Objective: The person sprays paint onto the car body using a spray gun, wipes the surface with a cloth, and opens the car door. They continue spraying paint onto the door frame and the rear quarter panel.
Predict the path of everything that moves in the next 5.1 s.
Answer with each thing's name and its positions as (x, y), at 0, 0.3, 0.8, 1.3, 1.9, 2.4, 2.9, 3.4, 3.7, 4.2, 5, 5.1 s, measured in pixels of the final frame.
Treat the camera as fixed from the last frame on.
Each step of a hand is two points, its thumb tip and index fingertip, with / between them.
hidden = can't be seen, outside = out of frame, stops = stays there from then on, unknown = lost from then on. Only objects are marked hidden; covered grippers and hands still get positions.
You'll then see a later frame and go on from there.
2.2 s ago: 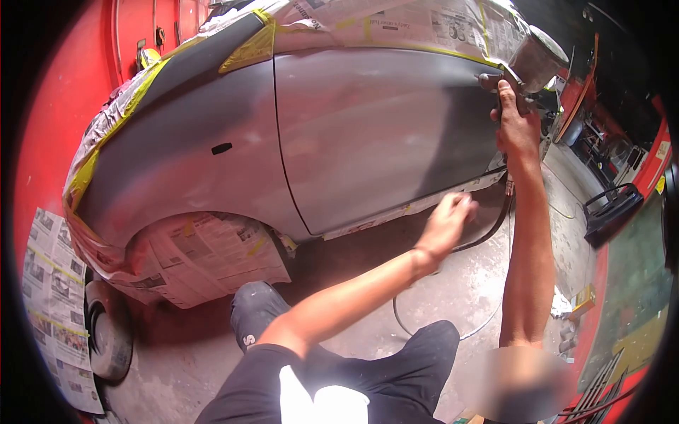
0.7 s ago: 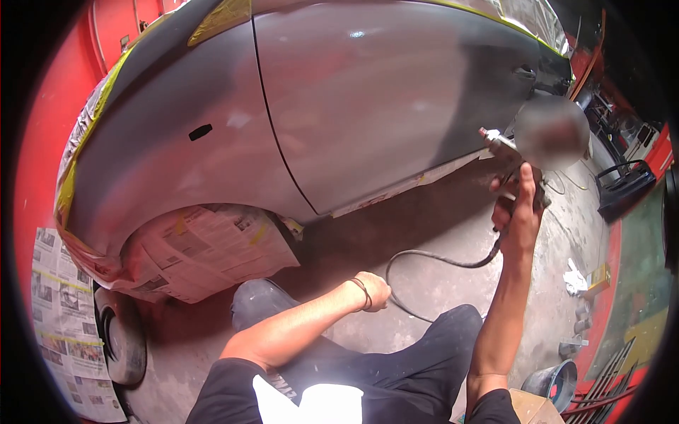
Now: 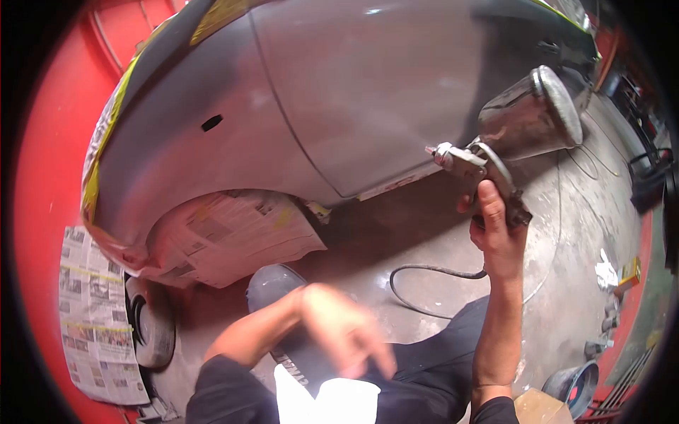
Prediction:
metal spray gun with paint cup: (495, 162) (529, 186) (529, 207) (520, 226) (527, 187) (565, 116) (494, 155) (536, 174) (477, 183) (494, 206) (528, 191) (521, 194)
black air hose: (424, 268) (458, 273) (470, 277) (460, 282) (470, 270) (460, 229) (416, 254) (429, 246) (399, 257) (420, 254) (435, 257) (431, 257)
white cloth: (329, 402) (379, 338) (422, 423) (412, 420) outside (349, 392) stops
left hand: (358, 378)/(381, 371) (363, 376)/(397, 361) outside outside/(403, 418) outside (406, 295)/(397, 288) (403, 305)/(398, 302) (399, 315)/(392, 312) (392, 318)/(394, 317) (397, 324)/(391, 320) (397, 330)/(394, 323) (398, 331)/(394, 323)
right hand: (486, 181)/(476, 177) (513, 203)/(504, 199) (507, 228)/(501, 217) (504, 240)/(496, 236) (512, 195)/(502, 187) (548, 117)/(539, 131) (480, 178)/(475, 181) (526, 178)/(516, 197) (475, 204)/(465, 216) (481, 222)/(475, 230) (524, 194)/(512, 202) (516, 195)/(505, 203)

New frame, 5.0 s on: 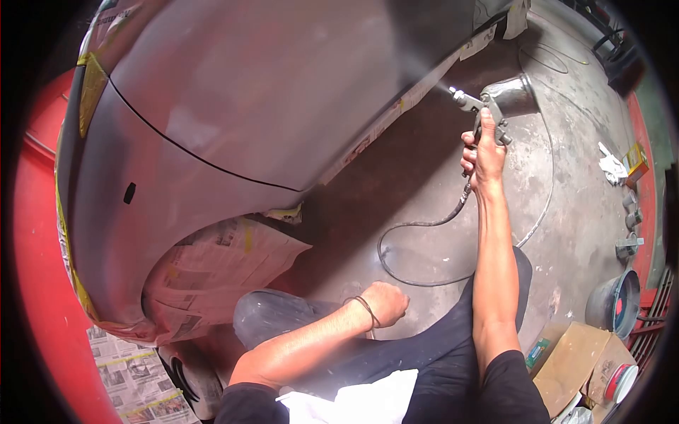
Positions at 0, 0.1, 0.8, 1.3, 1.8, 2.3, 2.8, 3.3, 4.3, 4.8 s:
metal spray gun with paint cup: (490, 106) (484, 113) (450, 148) (369, 184) (389, 178) (382, 170) (297, 154) (305, 179) (256, 182) (198, 230)
black air hose: (407, 224) (406, 223) (389, 232) (351, 261) (353, 267) (355, 270) (300, 312) (319, 305) (292, 318) (241, 331)
left hand: (400, 314)/(394, 307) (400, 315)/(395, 307) (403, 318)/(400, 316) (404, 335)/(405, 331) (395, 326)/(394, 324) (395, 326)/(392, 324) (404, 322)/(404, 320) (411, 316)/(413, 312) (408, 318)/(410, 313) (406, 316)/(407, 312)
right hand: (486, 111)/(476, 126) (478, 116)/(470, 130) (436, 163)/(434, 173) (364, 203)/(368, 213) (384, 199)/(386, 209) (376, 199)/(380, 200) (298, 181)/(301, 185) (297, 202)/(308, 210) (265, 231)/(269, 214) (211, 271)/(215, 257)

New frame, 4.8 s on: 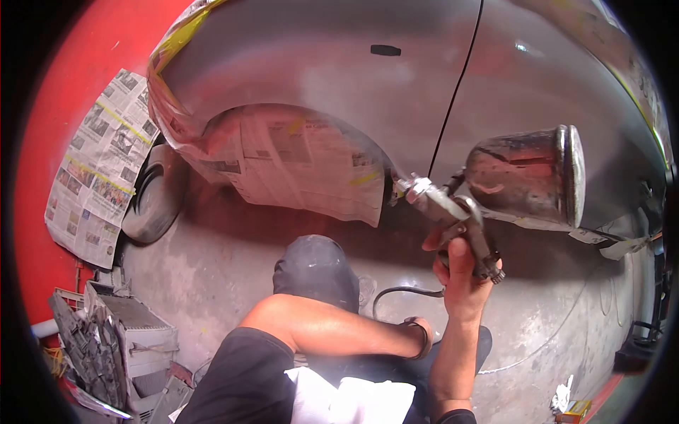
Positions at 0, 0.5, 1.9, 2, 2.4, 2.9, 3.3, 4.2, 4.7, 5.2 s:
metal spray gun with paint cup: (477, 199) (495, 267) (450, 250) (443, 247) (410, 230) (401, 145) (617, 115) hidden hidden hidden
black air hose: (401, 288) (430, 292) (348, 260) (344, 256) (313, 249) (280, 224) (547, 144) hidden hidden hidden
left hand: (409, 351)/(408, 348) (380, 351)/(378, 348) (224, 245)/(225, 242) (218, 233)/(220, 231) (199, 194)/(200, 196) (185, 197)/(188, 198) (106, 217)/(121, 217) (109, 93)/(124, 112) (284, 22)/(279, 53) (333, 41)/(323, 67)
right hand: (454, 234)/(449, 220) (473, 276)/(470, 272) (439, 248)/(427, 254) (433, 243)/(422, 251) (399, 225)/(395, 239) (371, 149)/(361, 169) (597, 87)/(577, 120) unknown

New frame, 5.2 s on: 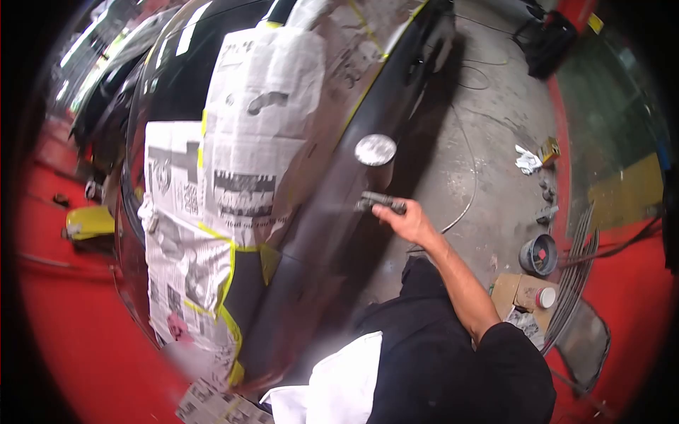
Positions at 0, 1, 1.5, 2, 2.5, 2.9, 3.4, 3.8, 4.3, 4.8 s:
metal spray gun with paint cup: (377, 185) (578, 77) (555, 19) (542, 11) (521, 15) (518, 4) (511, 8) (505, 12) (493, 10) (487, 11)
black air hose: (414, 251) (536, 101) (537, 71) (532, 43) (505, 23) (530, 15) (513, 12) (514, 18) (501, 19) (496, 26)
black rear car door with masked window: (435, 23) (435, 23) (435, 23) (435, 23) (435, 23) (425, 18) (446, 15) (504, 30) (494, 40) (494, 40)
left hand: (321, 339)/(322, 338) (420, 198)/(416, 203) (448, 103)/(445, 108) (473, 92)/(469, 96) (484, 41)/(483, 42) (458, 3)/(451, 3) (486, 18)/(476, 10) (539, 52)/(537, 53) (514, 49)/(510, 50) (484, 57)/(481, 57)
right hand: (380, 208)/(383, 211) (574, 77)/(568, 77) (554, 21)/(551, 24) (540, 14)/(539, 14) (522, 16)/(520, 18) (519, 6)/(518, 8) (515, 9)/(511, 10) (510, 14)/(505, 15) (496, 12)/(494, 14) (489, 13)/(486, 14)

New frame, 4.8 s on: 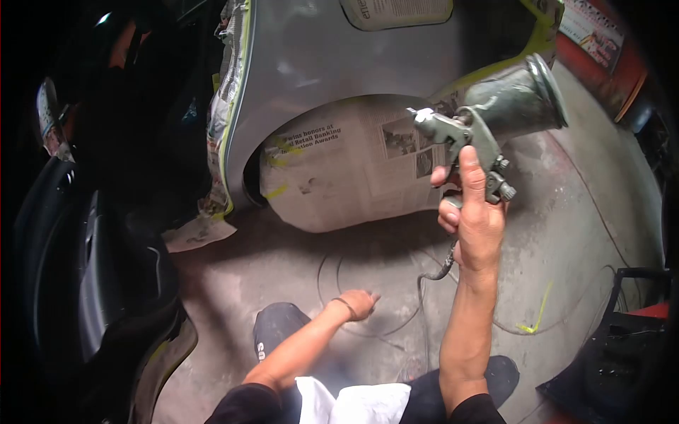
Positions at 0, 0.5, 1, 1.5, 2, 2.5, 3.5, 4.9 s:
metal spray gun with paint cup: (477, 129) (454, 117) outside outside outside (423, 70) (485, 135) (421, 159)
black air hose: (424, 279) (375, 296) (321, 323) (336, 310) (335, 304) (344, 300) (386, 289) (365, 286)
left hand: (375, 309)/(378, 300) (370, 306)/(372, 298) (365, 303)/(367, 294) (361, 303)/(365, 293) (362, 300)/(366, 291) (361, 300)/(363, 292) (362, 303)/(366, 294) (358, 311)/(359, 309)
right hand: (472, 148)/(457, 150) (427, 137)/(421, 146) (318, 27)/(335, 55) outside (354, 14)/(364, 38) (389, 100)/(389, 114) (457, 148)/(450, 155) (395, 173)/(394, 173)

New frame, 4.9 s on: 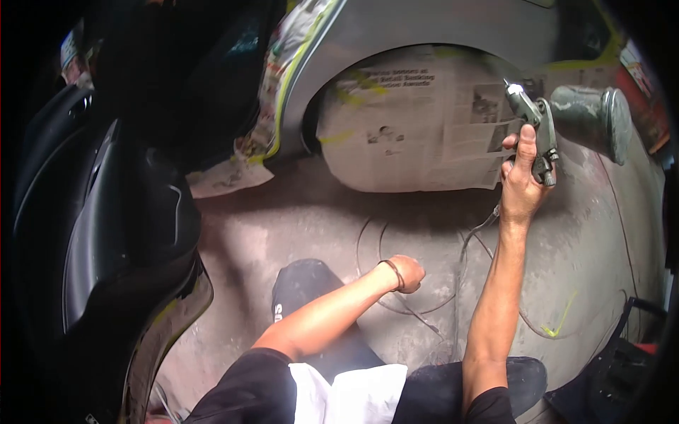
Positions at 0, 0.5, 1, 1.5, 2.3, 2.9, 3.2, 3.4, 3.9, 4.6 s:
metal spray gun with paint cup: (550, 122) (397, 124) (330, 127) (332, 107) (504, 83) (563, 94) (538, 46) (581, 57) (565, 10) hidden
black air hose: (465, 252) (419, 278) (401, 317) (386, 326) (440, 244) (470, 241) (485, 245) (481, 252) (483, 260) (483, 277)
left hand: (411, 284)/(410, 282) (407, 299)/(404, 299) (401, 315)/(403, 316) (402, 309)/(402, 310) (404, 305)/(403, 303) (406, 303)/(406, 301) (414, 302)/(414, 302) (415, 302)/(414, 301) (413, 301)/(413, 300) (409, 299)/(409, 299)
right hand: (525, 128)/(515, 130) (375, 160)/(379, 130) (323, 162)/(326, 144) (321, 147)/(331, 125) (480, 108)/(475, 113) (549, 108)/(534, 113) (527, 64)/(513, 83) (554, 68)/(544, 80) (537, 15)/(531, 30) unknown

